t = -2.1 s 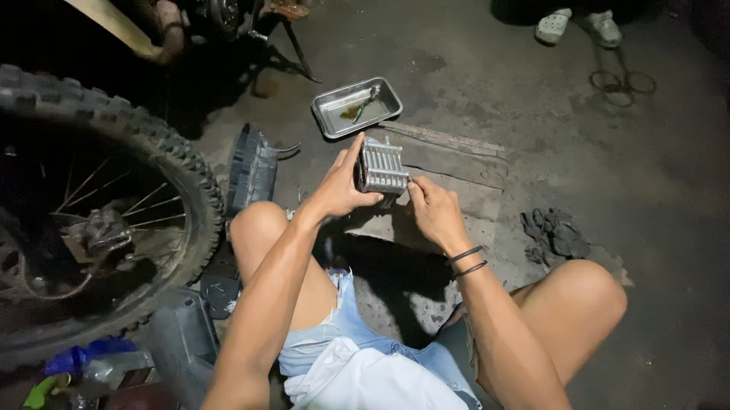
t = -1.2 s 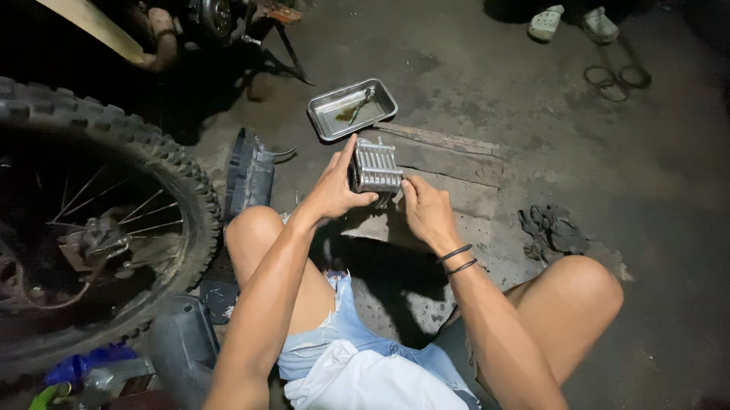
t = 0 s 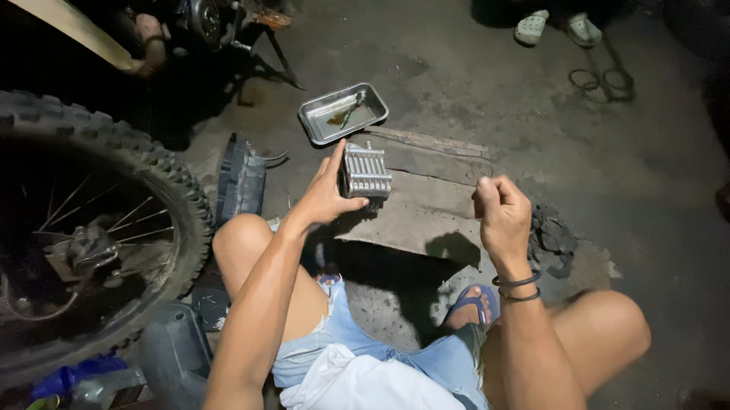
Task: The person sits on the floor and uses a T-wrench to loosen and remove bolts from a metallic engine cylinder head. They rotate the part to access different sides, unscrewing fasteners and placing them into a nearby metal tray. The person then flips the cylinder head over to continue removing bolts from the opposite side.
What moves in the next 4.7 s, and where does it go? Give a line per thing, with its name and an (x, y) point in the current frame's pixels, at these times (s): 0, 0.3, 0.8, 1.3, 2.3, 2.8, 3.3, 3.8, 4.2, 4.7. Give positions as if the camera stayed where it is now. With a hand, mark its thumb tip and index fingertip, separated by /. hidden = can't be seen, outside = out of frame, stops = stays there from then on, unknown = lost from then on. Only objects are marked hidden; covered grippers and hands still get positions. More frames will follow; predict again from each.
T-handle wrench: hidden (519, 189) (503, 206) (515, 195) (449, 238) (448, 240) (459, 239) stops
left hand: (366, 207)/(342, 140) (366, 207)/(341, 140) (366, 207)/(342, 141) (362, 207)/(337, 143) (366, 194)/(351, 142) (369, 201)/(354, 145) stops
right hand: (487, 178)/(474, 197) (489, 195)/(512, 203) (481, 219)/(482, 223) (489, 190)/(502, 204) (392, 205)/(389, 193) (389, 206)/(387, 197) (393, 211)/(393, 207) stops

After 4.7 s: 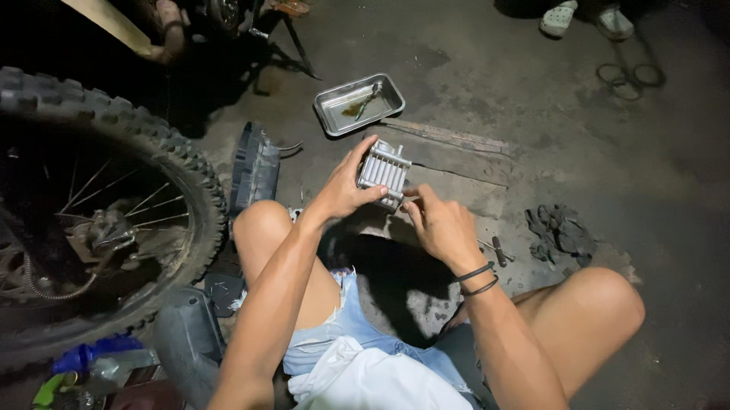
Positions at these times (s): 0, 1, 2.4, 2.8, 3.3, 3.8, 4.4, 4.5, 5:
T-handle wrench: (474, 239) (456, 237) hidden (499, 262) (499, 264) (495, 266) (479, 261) (476, 263) (473, 265)
left hand: (388, 195)/(375, 137) (378, 188)/(363, 137) (376, 183)/(361, 133) stops
right hand: (410, 207)/(411, 197) (451, 185)/(451, 173) (461, 190)/(445, 194) (438, 239)/(445, 229) (432, 244)/(445, 232) (433, 243)/(433, 231) (445, 231)/(446, 218) (444, 233)/(447, 220) (438, 227)/(443, 228)

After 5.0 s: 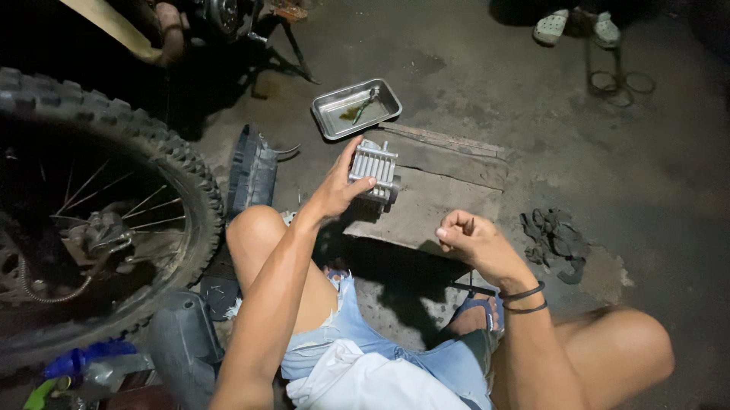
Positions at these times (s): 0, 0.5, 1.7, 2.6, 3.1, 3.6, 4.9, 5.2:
finned metal engine cylinder: (374, 173) (374, 173) (373, 173) (367, 185) stops
T-handle wrench: (471, 268) (479, 253) hidden (467, 247) (464, 242) (481, 252) (445, 243) (555, 243)
left hand: (376, 183)/(361, 136) (376, 182)/(360, 136) (374, 186)/(362, 138) (358, 175)/(351, 151) stops
right hand: (437, 229)/(442, 231) (492, 196)/(470, 210) (450, 208)/(431, 206) (436, 240)/(422, 226) (431, 224)/(422, 209) (438, 236)/(436, 231) (454, 208)/(446, 200) (521, 190)/(514, 178)

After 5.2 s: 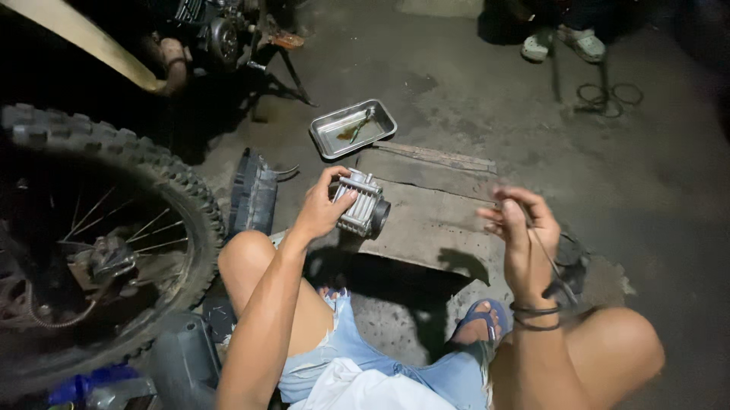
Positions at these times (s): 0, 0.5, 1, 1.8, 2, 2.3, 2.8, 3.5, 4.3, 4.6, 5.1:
T-handle wrench: (545, 253) (490, 257) (472, 252) (433, 237) (428, 240) (429, 234) (434, 236) (432, 233) stops
left hand: (354, 193)/(346, 171) (355, 191)/(347, 171) (357, 195)/(352, 171) (370, 209)/(354, 174) (366, 200)/(354, 173) (364, 189)/(357, 171) stops
right hand: (509, 202)/(502, 191) (468, 212)/(449, 210) (436, 213)/(441, 237) (407, 206)/(403, 215) (403, 206)/(405, 206) (410, 199)/(400, 199) (405, 207)/(405, 210) (402, 207)/(400, 209) (402, 208)/(401, 212) stops

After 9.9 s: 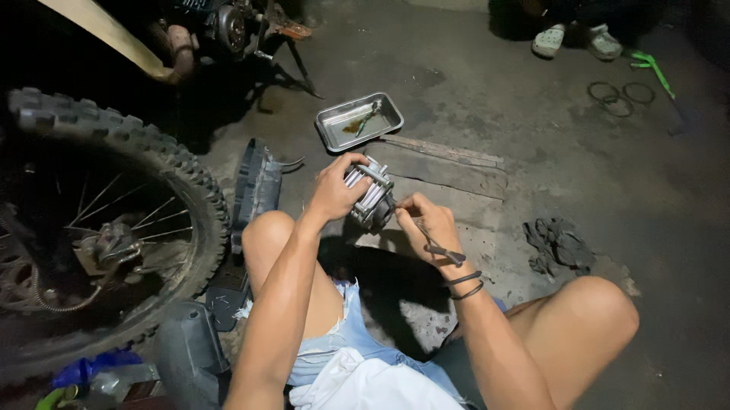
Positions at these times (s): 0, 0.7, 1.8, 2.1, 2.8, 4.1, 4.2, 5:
right hand: (399, 211)/(398, 212) (398, 214)/(398, 215) (397, 215)/(398, 215) (396, 213)/(397, 215) (397, 213)/(400, 209) (405, 208)/(407, 206) (404, 208)/(406, 207) (412, 205)/(419, 206)

